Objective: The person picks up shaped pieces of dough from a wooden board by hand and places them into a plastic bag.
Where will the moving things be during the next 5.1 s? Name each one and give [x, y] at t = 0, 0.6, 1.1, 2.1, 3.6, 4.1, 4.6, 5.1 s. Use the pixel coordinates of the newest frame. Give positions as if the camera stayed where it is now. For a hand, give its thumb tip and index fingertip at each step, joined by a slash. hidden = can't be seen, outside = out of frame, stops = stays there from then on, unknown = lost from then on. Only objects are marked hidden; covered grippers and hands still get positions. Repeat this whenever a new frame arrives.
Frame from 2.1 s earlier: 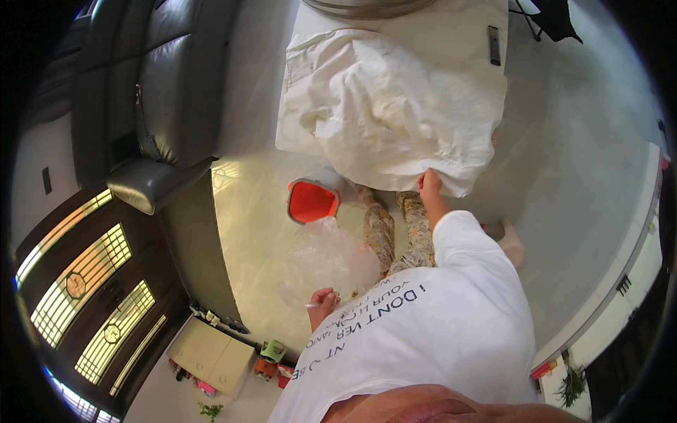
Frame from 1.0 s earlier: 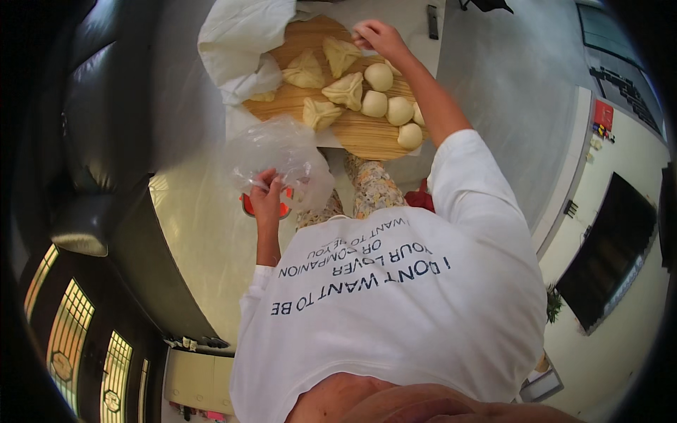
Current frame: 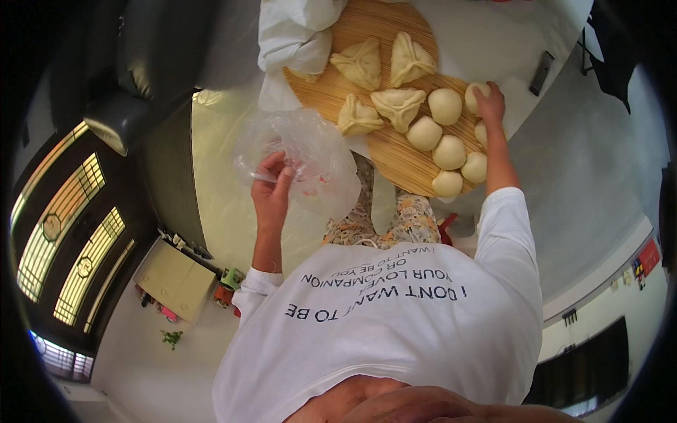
clear plastic bag: [298, 161] [300, 127] [299, 132] [294, 133] [288, 145] [323, 124] [263, 113] [312, 93]
round dough bun: [477, 96] [314, 156] [297, 121] [297, 121] hidden hidden hidden hidden
round dough bun: [445, 106] [445, 106] [445, 106] [311, 105] [300, 112] [340, 79] [342, 102] hidden
left hand: [289, 169]/[284, 154] [268, 162]/[276, 180] [254, 164]/[265, 180] [257, 168]/[275, 183] [339, 230]/[335, 225] [341, 187]/[344, 179] [198, 107]/[200, 101] [280, 88]/[277, 76]
right hand: [474, 86]/[487, 79] [323, 128]/[300, 136] [377, 116]/[372, 108] [303, 113]/[309, 93] [318, 137]/[317, 129] [345, 122]/[343, 111] [323, 82]/[321, 73] [291, 59]/[291, 59]

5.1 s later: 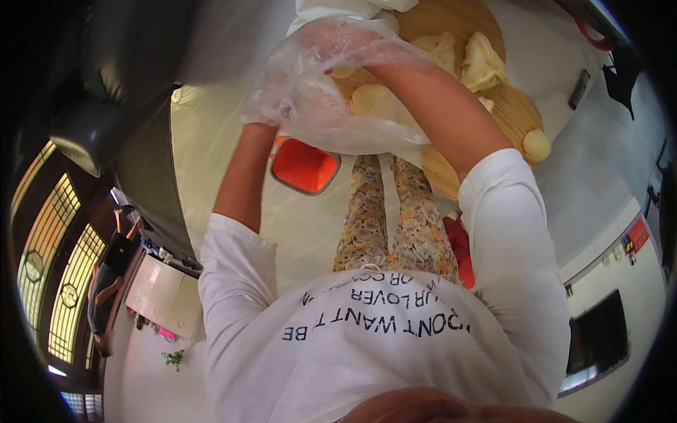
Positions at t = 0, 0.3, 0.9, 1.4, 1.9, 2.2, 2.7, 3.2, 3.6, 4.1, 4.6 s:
clear plastic bag: [338, 90] [326, 80] [326, 84] [323, 88] [321, 103] [312, 103] [308, 101] [310, 107] [317, 108] [313, 93] [338, 97]
round dough bun: hidden hidden hidden hidden [322, 71] [326, 82] [323, 82] [325, 86] [312, 118] [473, 83] [455, 87]
left hand: [295, 81]/[291, 66] [270, 78]/[265, 63] [324, 69]/[316, 62] [325, 95]/[328, 91] [300, 115]/[300, 126] [220, 107]/[231, 113] [222, 139]/[249, 117] [266, 146]/[266, 139] [297, 137]/[297, 130] [327, 115]/[322, 106] [380, 112]/[344, 86]
right hand: [314, 44]/[311, 44] [317, 35]/[313, 34] [315, 35]/[308, 31] [305, 55]/[305, 50] [331, 76]/[324, 74] [329, 74]/[322, 68] [329, 84]/[323, 78] [337, 95]/[313, 70] [341, 135]/[317, 96] [463, 96]/[485, 67] [456, 103]/[467, 78]

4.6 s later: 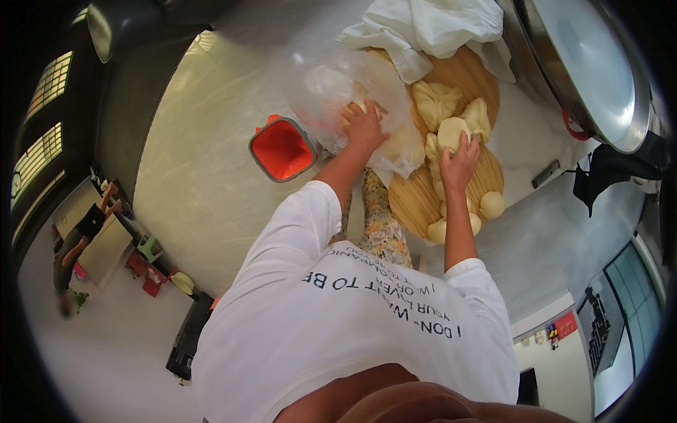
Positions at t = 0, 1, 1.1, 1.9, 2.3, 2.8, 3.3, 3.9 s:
clear plastic bag: [354, 106] [178, 173] [172, 181] [217, 99] [229, 125] [271, 197] [317, 214] [325, 169]
right hand: [446, 147]/[463, 131] [230, 82]/[193, 70] [212, 91]/[179, 80] [272, 80]/[272, 56] [296, 147]/[287, 126] [251, 253]/[242, 240] [300, 273]/[299, 268] [359, 203]/[354, 196]

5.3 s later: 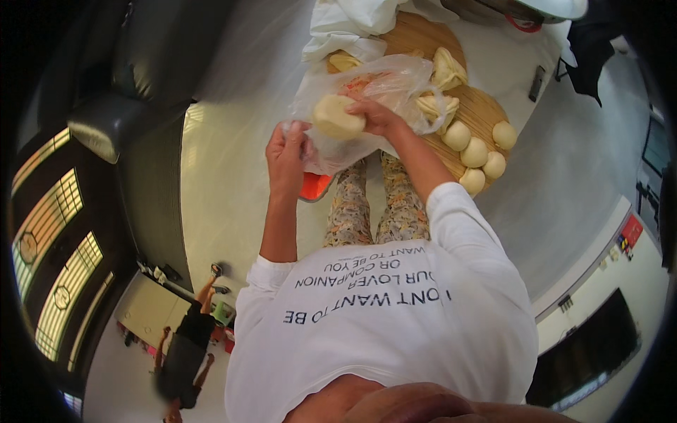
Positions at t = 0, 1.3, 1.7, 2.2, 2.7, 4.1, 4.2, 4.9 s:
clear plastic bag: [365, 108] [384, 128] [371, 124] [357, 123] [361, 115] [366, 121] [370, 125] [349, 125]
round dough bun: [338, 116] [342, 121] [333, 121] [323, 121] [349, 102] stops
round dough bun: [457, 135] [457, 135] [457, 135] [457, 135] [450, 136] [327, 123] stops
round dough bun: [472, 181] [472, 181] [472, 181] [472, 181] [472, 181] [474, 185] [471, 186] [390, 129]
left hand: [299, 124]/[309, 126] [328, 138]/[339, 136] [325, 158]/[333, 155] [290, 144]/[300, 142] [311, 129]/[319, 125] [319, 136]/[322, 128] [329, 135]/[332, 129] [310, 143]/[315, 136]
right hand: [349, 107]/[336, 94] [334, 117]/[334, 112] [322, 117]/[330, 108] [322, 129]/[320, 112] [450, 145]/[462, 125] [464, 186]/[484, 186] [462, 186]/[484, 189] [380, 153]/[392, 109]

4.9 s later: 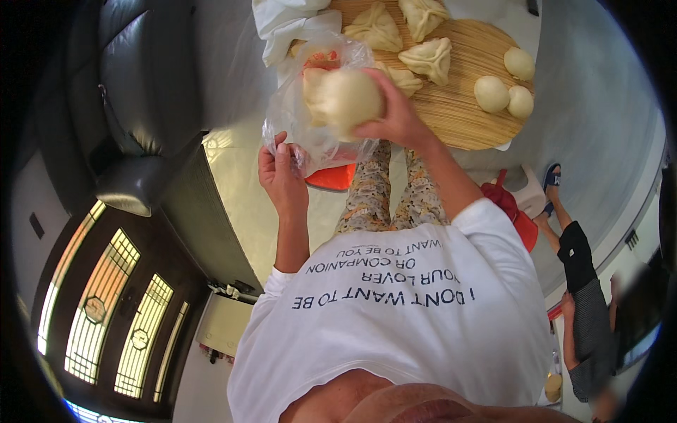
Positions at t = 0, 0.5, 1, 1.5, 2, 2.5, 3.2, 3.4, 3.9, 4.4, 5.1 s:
clear plastic bag: [317, 111] [318, 112] [341, 112] [319, 112] [320, 115] [317, 119] [322, 119] [320, 118] [319, 118] [305, 121] [348, 116]
round dough bun: [349, 102] [342, 117] [348, 118] [348, 118] [348, 118] [348, 118] hidden hidden hidden hidden hidden
round dough bun: [518, 63] [518, 63] [515, 65] [515, 79] [515, 68] [329, 97] [352, 107] [346, 107] [344, 108] [325, 111] [338, 110]
left hand: [282, 146]/[286, 136] [238, 150]/[239, 141] [277, 130]/[279, 121] [262, 134]/[262, 126] [251, 155]/[252, 144] [260, 158]/[258, 145] [271, 147]/[270, 136] [273, 147]/[272, 135] [269, 145]/[269, 133] [245, 153]/[243, 141] [270, 141]/[269, 129]
right hand: [354, 131]/[353, 77] [342, 119]/[341, 110] [505, 69]/[532, 62] [503, 78]/[521, 69] [526, 71]/[519, 60] [340, 87]/[323, 84] [373, 91]/[345, 97] [361, 93]/[348, 100] [341, 108]/[356, 95] [343, 111]/[324, 102] [473, 112]/[475, 102]

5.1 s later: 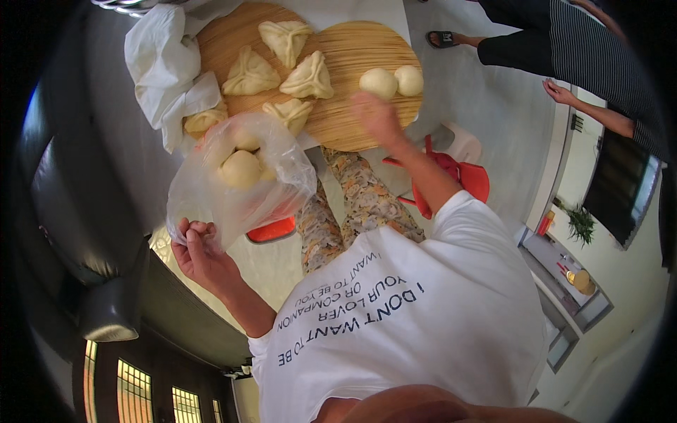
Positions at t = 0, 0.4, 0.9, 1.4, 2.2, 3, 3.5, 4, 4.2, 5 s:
clear plastic bag: [241, 178] [254, 165] [221, 187] [215, 187] [223, 180] [222, 182] [230, 173] [229, 174] [228, 175] [218, 190]
round dough bun: [408, 80] [408, 84] [293, 119] [205, 179] stops
round dough bun: [378, 85] [378, 85] [378, 85] [378, 85] [382, 80] [220, 158] [231, 145] stops
left hand: [189, 232]/[184, 222] [204, 197]/[200, 187] [185, 226]/[181, 213] [179, 243]/[174, 233] [193, 217]/[186, 206] [186, 237]/[179, 227] [186, 235]/[179, 225] [188, 235]/[181, 226] [185, 239]/[180, 230] [185, 256]/[180, 247]
right hand: [356, 109]/[354, 99] [399, 78]/[415, 76] [308, 126]/[292, 94] [212, 180]/[206, 163] [374, 79]/[388, 65] [225, 180]/[217, 139] [325, 100]/[327, 87] [381, 130]/[379, 136] [388, 123]/[387, 126] [289, 125]/[270, 118]

